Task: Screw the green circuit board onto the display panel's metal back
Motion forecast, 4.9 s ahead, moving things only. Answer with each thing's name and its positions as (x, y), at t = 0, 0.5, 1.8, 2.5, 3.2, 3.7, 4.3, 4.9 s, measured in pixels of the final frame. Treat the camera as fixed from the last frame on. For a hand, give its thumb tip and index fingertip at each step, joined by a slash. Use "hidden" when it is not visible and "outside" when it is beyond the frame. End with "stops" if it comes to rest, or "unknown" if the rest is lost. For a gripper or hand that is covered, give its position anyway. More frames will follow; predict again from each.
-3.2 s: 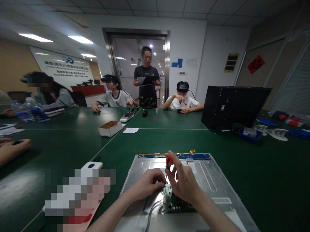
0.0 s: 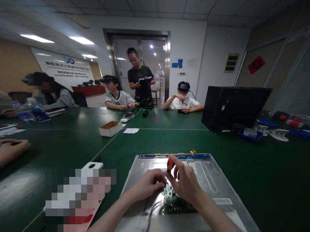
right hand: (167, 172)/(168, 156) (164, 165)/(165, 161) (171, 171)/(166, 165) (165, 170)/(168, 166) (165, 168)/(168, 164) (170, 170)/(165, 163) (170, 170)/(165, 165) (166, 171)/(166, 166)

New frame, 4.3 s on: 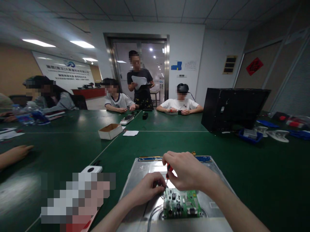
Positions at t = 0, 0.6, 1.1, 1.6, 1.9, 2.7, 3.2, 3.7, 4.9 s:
right hand: (170, 174)/(165, 168) (166, 174)/(166, 169) (163, 173)/(167, 167) (168, 172)/(166, 167) (164, 173)/(168, 169) (169, 173)/(168, 169) (163, 171)/(168, 168) (168, 171)/(165, 166) (168, 173)/(164, 167)

